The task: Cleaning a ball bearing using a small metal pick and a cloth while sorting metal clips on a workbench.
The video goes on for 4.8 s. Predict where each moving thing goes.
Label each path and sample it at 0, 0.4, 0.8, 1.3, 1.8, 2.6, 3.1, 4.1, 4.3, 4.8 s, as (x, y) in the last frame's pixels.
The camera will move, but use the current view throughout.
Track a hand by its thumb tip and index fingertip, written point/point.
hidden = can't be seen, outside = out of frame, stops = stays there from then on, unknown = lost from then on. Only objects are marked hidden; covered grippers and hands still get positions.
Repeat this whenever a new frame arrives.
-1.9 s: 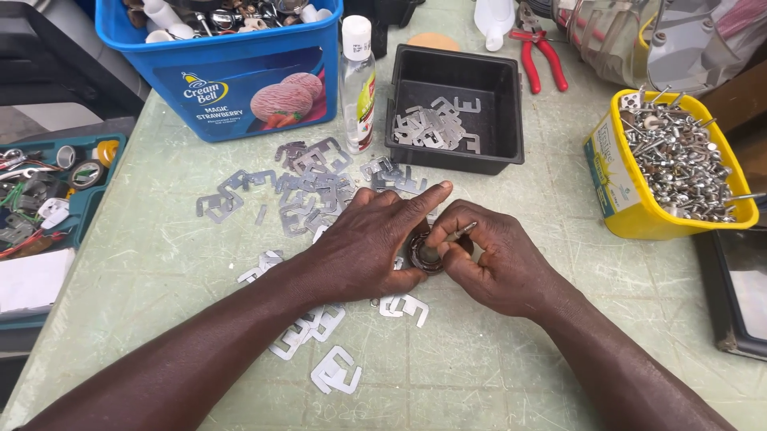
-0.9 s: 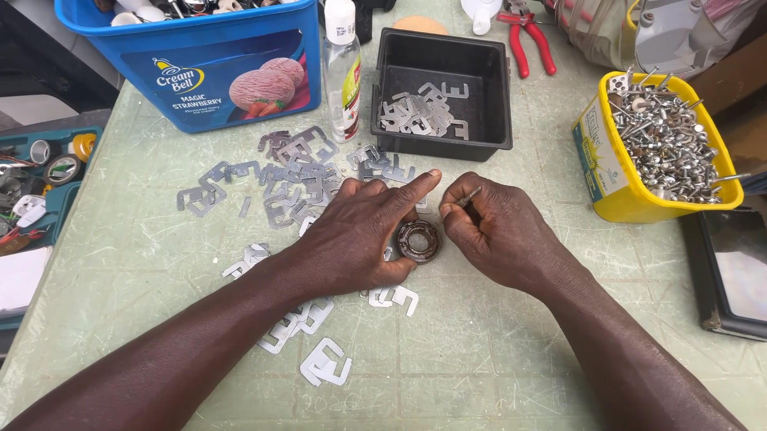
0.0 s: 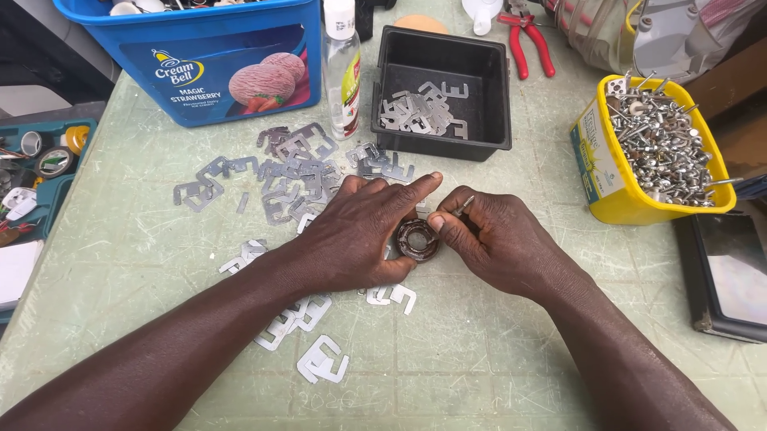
small metal pick: (460, 208) (462, 204) (456, 217) (442, 220) (440, 220) (468, 232) (460, 245) (431, 250) (426, 251) (452, 230)
left hand: (412, 263)/(438, 179) (413, 264)/(439, 178) (414, 262)/(440, 178) (418, 262)/(441, 177) (419, 261)/(442, 178) (407, 266)/(421, 220) (406, 266)/(425, 220) (405, 265)/(415, 222) (407, 265)/(414, 223) (407, 259)/(412, 214)
right hand: (435, 219)/(439, 230) (440, 215)/(448, 227) (429, 230)/(427, 237) (416, 233)/(414, 237) (417, 233)/(412, 236) (449, 253)/(443, 239) (455, 251)/(445, 243) (443, 248)/(431, 250) (437, 250)/(428, 253) (462, 234)/(441, 222)

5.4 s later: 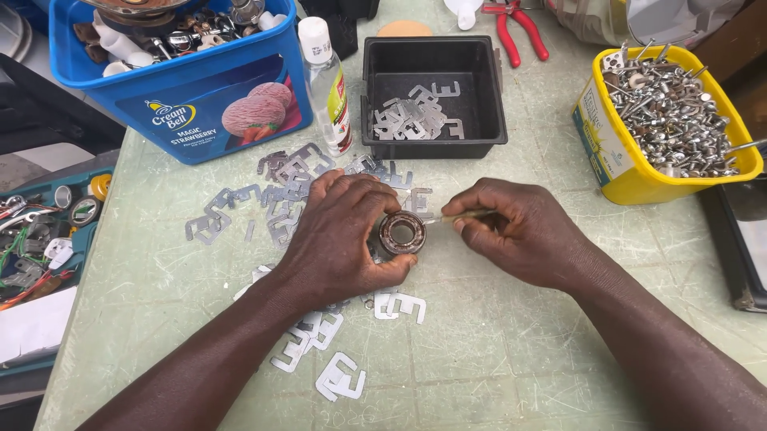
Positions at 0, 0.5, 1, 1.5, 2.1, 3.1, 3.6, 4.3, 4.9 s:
rusty ball bearing: (403, 233) (408, 246) stops
small metal pick: (460, 217) (450, 234) (450, 232) (444, 238) (437, 245) (435, 201) (426, 209) (440, 207) (429, 231)
left hand: (409, 259)/(400, 215) (415, 269)/(405, 228) (416, 269)/(403, 231) (414, 269)/(406, 233) (416, 268)/(409, 229) (413, 273)/(406, 232) stops
right hand: (458, 221)/(443, 212) (450, 229)/(435, 230) (438, 227)/(415, 221) (422, 230)/(408, 226) (414, 249)/(404, 245) (420, 208)/(420, 207) (411, 214)/(428, 223) (427, 213)/(433, 222) (402, 241)/(405, 247)

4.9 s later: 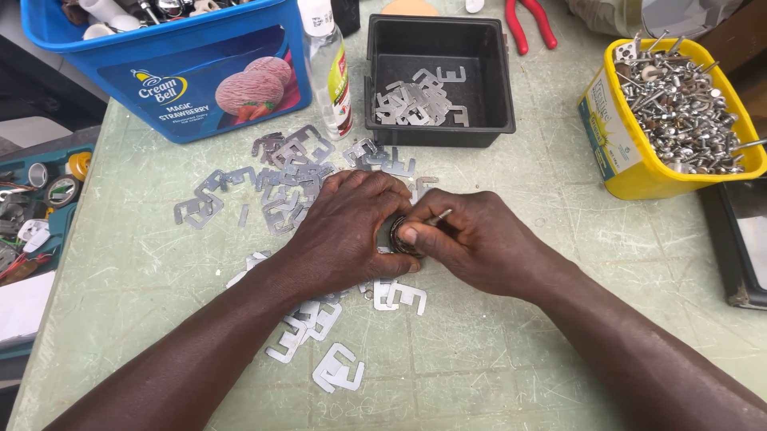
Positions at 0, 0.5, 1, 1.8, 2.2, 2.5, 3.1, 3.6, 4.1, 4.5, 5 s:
small metal pick: (435, 219) (444, 204) (439, 212) (448, 203) (436, 219) (450, 209) (440, 210) (443, 207) (465, 199) (463, 201) (453, 215)
right hand: (406, 229)/(409, 236) (414, 206)/(418, 212) (413, 214)/(408, 218) (423, 207)/(417, 211) (412, 224)/(407, 227) (424, 217)/(416, 221) (417, 218)/(412, 221) (419, 212)/(414, 219) (445, 207)/(442, 213) (442, 206)/(442, 216) (429, 218)/(436, 231)

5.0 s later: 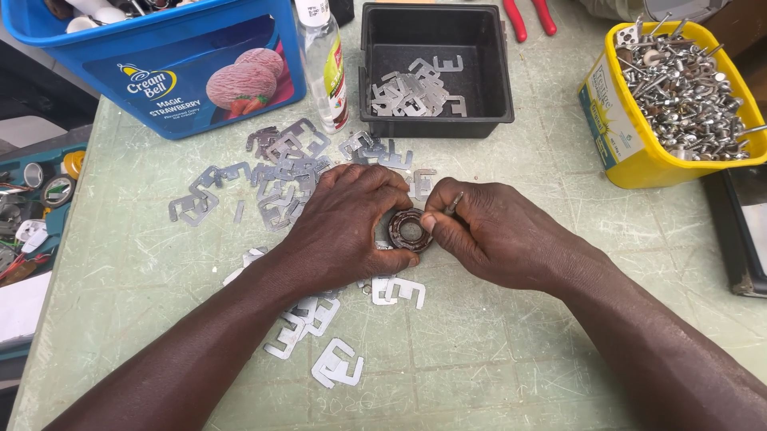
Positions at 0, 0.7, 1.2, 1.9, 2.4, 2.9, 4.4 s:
rusty ball bearing: (410, 230) (409, 229) (392, 228) (405, 207) (414, 213) (418, 215) (424, 253)
small metal pick: (452, 206) (456, 208) (434, 225) (494, 171) (463, 188) (452, 192) (453, 223)
left hand: (415, 256)/(410, 214) (416, 257)/(409, 212) (416, 248)/(401, 218) (404, 230)/(409, 180) (421, 237)/(416, 180) (441, 252)/(422, 182) (439, 292)/(443, 224)
right hand: (427, 210)/(435, 222) (421, 214)/(427, 224) (399, 233)/(387, 234) (465, 164)/(456, 174) (422, 203)/(421, 206) (415, 209)/(428, 223) (418, 252)/(418, 262)

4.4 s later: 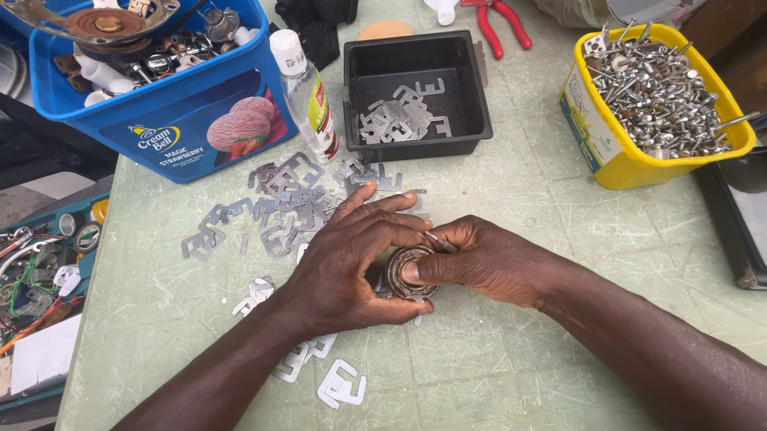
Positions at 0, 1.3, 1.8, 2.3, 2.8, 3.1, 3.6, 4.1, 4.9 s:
rusty ball bearing: (412, 273) (369, 215) (374, 220) (381, 225) (394, 230) (476, 191) (520, 168) stops
small metal pick: (439, 242) (480, 189) (479, 190) (478, 195) (500, 167) (613, 134) (631, 136) (643, 136) (528, 188)
left hand: (430, 310)/(425, 244) (391, 245)/(369, 198) (396, 252)/(372, 203) (404, 255)/(379, 206) (419, 261)/(393, 210) (496, 229)/(482, 166) (549, 190)/(520, 159) (549, 184)/(511, 159) outside
right hand: (407, 272)/(409, 282) (450, 202)/(466, 189) (450, 203)/(466, 191) (453, 200)/(463, 201) (476, 169)/(477, 176) (589, 95)/(575, 97) (612, 90)/(593, 95) (622, 86)/(600, 93) (492, 169)/(493, 157)

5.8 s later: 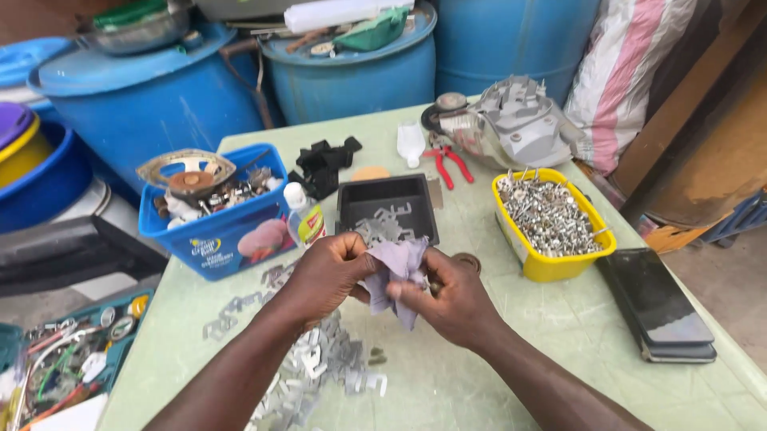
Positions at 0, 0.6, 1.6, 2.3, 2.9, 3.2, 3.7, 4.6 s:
small metal pick: hidden hidden hidden hidden (414, 298) (411, 300) (402, 316) (404, 294)
lavender cloth: (397, 273) (363, 260) (352, 280) (366, 290) (378, 331) (382, 341) (394, 359) (415, 359)
left hand: (388, 258)/(370, 269) (290, 239)/(302, 239) (271, 231)/(295, 242) (352, 308)/(351, 290) (377, 315)/(378, 316) (379, 311)/(391, 306) (383, 326)/(391, 326) (359, 299)/(368, 296)
right hand: (390, 285)/(407, 276) (427, 252)/(421, 252) (430, 236)/(430, 281) (388, 298)/(379, 273) (386, 303)/(385, 310) (379, 306)/(380, 305) (378, 325)/(399, 314) (392, 318)/(392, 302)

